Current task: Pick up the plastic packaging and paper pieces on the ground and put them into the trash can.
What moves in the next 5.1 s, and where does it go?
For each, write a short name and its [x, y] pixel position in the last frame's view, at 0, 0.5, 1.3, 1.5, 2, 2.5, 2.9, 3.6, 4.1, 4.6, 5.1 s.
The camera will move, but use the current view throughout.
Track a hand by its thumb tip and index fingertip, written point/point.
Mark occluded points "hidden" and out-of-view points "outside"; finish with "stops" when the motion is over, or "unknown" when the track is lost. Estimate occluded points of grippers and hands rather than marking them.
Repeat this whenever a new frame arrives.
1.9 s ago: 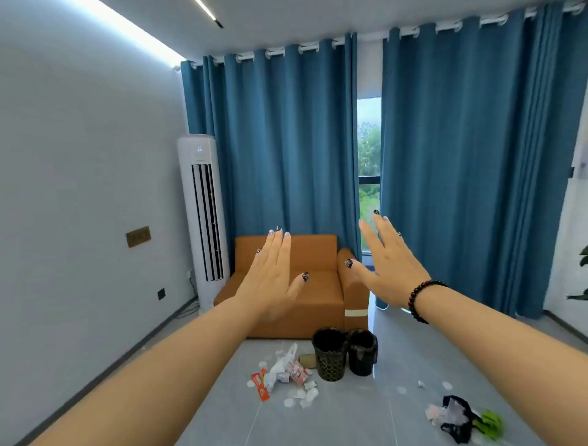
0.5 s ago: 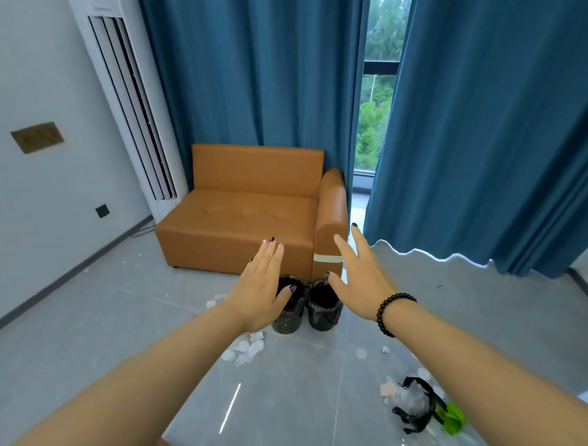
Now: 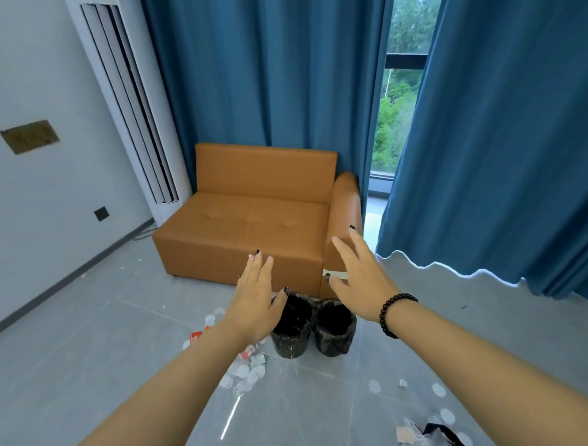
clear peach-print plastic bag with red header: [248, 351] [248, 351] [248, 351] [248, 351] [248, 351] [248, 351] [248, 351] [248, 351] [254, 342] [259, 339] [257, 345]
left hand: [284, 286]/[269, 253] [282, 236]/[274, 209] [239, 218]/[237, 206] [221, 232]/[222, 223] [206, 252]/[211, 242] [208, 285]/[212, 276] [217, 318]/[219, 310] [234, 346]/[229, 353] [245, 341]/[242, 344] [241, 338]/[240, 335] [245, 332]/[246, 323]
right hand: [330, 272]/[335, 234] [320, 227]/[320, 201] [270, 209]/[275, 192] [253, 220]/[262, 205] [232, 248]/[245, 236] [235, 288]/[246, 278] [237, 323]/[243, 315] [246, 333]/[248, 322] [253, 348]/[253, 335] [267, 341]/[267, 329] [260, 337]/[254, 331]

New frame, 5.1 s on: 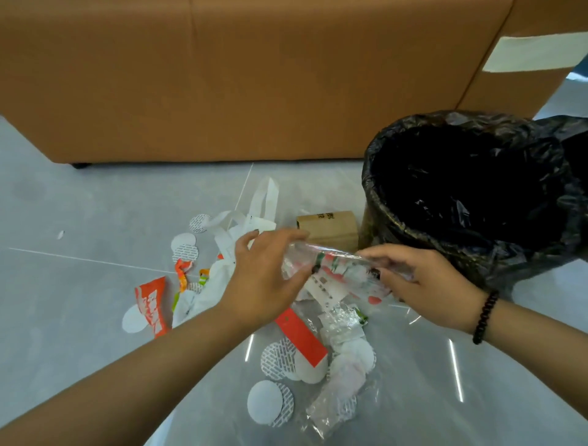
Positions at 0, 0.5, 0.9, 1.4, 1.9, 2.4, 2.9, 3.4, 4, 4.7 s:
clear peach-print plastic bag with red header: [329, 285] [324, 294] [323, 314] [327, 339] [318, 325] [329, 340] [327, 337] [321, 322] [332, 325] [335, 304]
left hand: [313, 264]/[308, 233] [288, 234]/[294, 231] [278, 240]/[300, 220] [277, 276]/[295, 281] [288, 287]/[288, 254] [289, 275]/[291, 274] [278, 250]/[299, 275] [288, 270]/[291, 266] [298, 277]/[299, 277] [296, 263]/[304, 267]
right hand: [375, 272]/[353, 257] [380, 273]/[367, 263] [416, 272]/[386, 245] [388, 294]/[369, 289] [360, 316]/[348, 283] [376, 267]/[367, 282] [383, 306]/[371, 282] [371, 307]/[365, 271] [375, 306]/[369, 290] [391, 293]/[381, 280]

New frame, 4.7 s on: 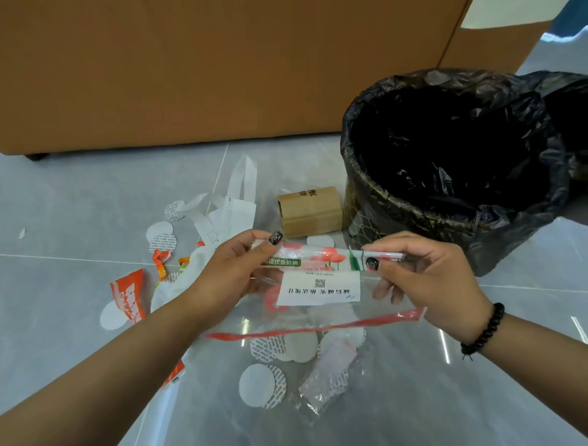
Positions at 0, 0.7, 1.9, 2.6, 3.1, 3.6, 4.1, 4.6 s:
clear peach-print plastic bag with red header: [320, 280] [322, 290] [321, 275] [322, 282] [371, 225] [584, 121] hidden hidden
left hand: [276, 241]/[285, 245] [282, 253]/[284, 242] [282, 267]/[285, 244] [279, 266]/[290, 256] [317, 210]/[317, 209] [367, 169]/[368, 184] [381, 170]/[370, 190] [352, 187]/[345, 190]
right hand: [377, 265]/[365, 252] [372, 267]/[369, 247] [362, 278]/[360, 239] [367, 282]/[363, 257] [410, 226]/[414, 208] outside [405, 204]/[396, 197] [425, 169]/[426, 186]

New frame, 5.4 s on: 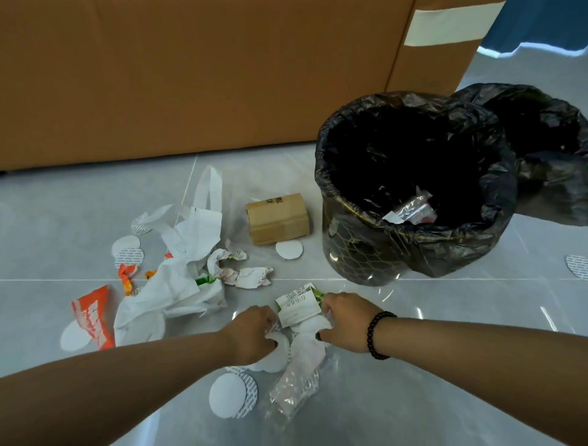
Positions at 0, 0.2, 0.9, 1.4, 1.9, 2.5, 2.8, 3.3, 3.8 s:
small clear wrapper with orange barcode label: [298, 375] [298, 375] [312, 324] [312, 293] [348, 184] [386, 208] hidden hidden hidden
plain white round paper seal: [275, 352] [275, 352] [275, 352] [275, 352] [275, 352] [275, 352] [275, 352] [275, 352] [276, 321]
round paper seal with printed text: [264, 325] [264, 325] [264, 325] [264, 325] [264, 325] [264, 325] [264, 325] [264, 325] [270, 309]
round paper seal with printed text: [248, 342] [248, 342] [248, 342] [248, 342] [248, 342] [248, 342] [248, 342] [248, 342] [254, 326]
left hand: [275, 341]/[275, 319] [274, 342]/[279, 320] [287, 325]/[292, 320] [305, 285]/[309, 284] [294, 249]/[301, 253] [282, 279]/[290, 278] [273, 297]/[278, 295] [264, 347]/[245, 315] [263, 331]/[252, 323]
right hand: [316, 332]/[323, 310] [316, 354]/[321, 329] [342, 298]/[335, 303] [328, 306]/[338, 290] [368, 186]/[376, 155] [386, 186]/[400, 178] [370, 169]/[353, 164] [320, 308]/[310, 299] [308, 310]/[298, 288]

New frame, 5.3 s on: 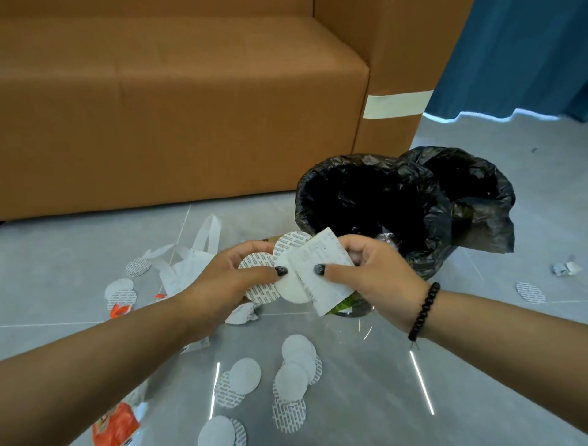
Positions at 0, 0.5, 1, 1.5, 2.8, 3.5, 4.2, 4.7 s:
small green packet with white label: [324, 271] [354, 232] hidden hidden hidden hidden hidden hidden
plain white round paper seal: [293, 280] [294, 260] [297, 249] [341, 212] hidden hidden hidden hidden
round paper seal with printed text: [291, 246] [284, 240] [281, 236] [285, 242] hidden hidden hidden hidden
round paper seal with printed text: [260, 278] [264, 277] [269, 275] [265, 276] [309, 246] hidden hidden hidden
white fabric bag with handles and green print: [190, 267] [190, 267] [190, 267] [190, 267] [190, 267] [190, 267] [173, 285] [227, 300]
left hand: [281, 273]/[285, 253] [277, 265]/[280, 252] [278, 257]/[286, 257] [269, 258]/[280, 258] [302, 265]/[298, 232] [185, 297]/[184, 279] [199, 306]/[192, 300] [257, 352]/[259, 312]
right hand: [317, 271]/[317, 256] [360, 213]/[385, 204] [313, 248]/[319, 227] [358, 216]/[365, 207] [337, 225]/[335, 214] [360, 227]/[354, 213] [286, 304]/[277, 297] [262, 329]/[268, 282]

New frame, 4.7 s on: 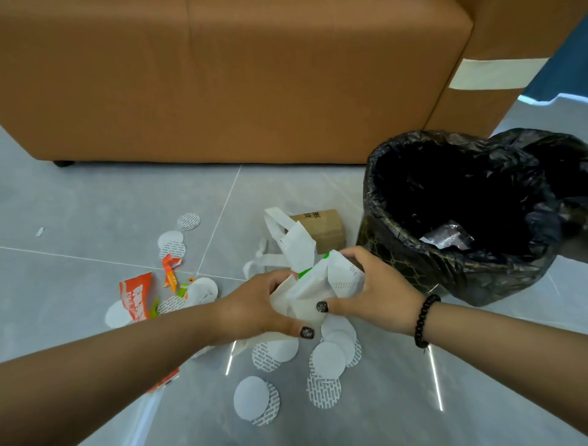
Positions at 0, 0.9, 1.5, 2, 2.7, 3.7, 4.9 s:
white fabric bag with handles and green print: [308, 276] [321, 257] [259, 194] [307, 297] [316, 284] [331, 272] [331, 300]
left hand: [311, 329]/[314, 288] [322, 290]/[315, 271] [230, 197]/[207, 191] [291, 284]/[312, 237] [334, 260]/[333, 242] [338, 284]/[330, 234] [343, 250]/[357, 268]
right hand: [319, 307]/[327, 259] [325, 307]/[327, 265] [316, 309]/[306, 272] [319, 248]/[322, 214] [350, 256]/[345, 224] [347, 276]/[355, 202] [359, 278]/[337, 252]

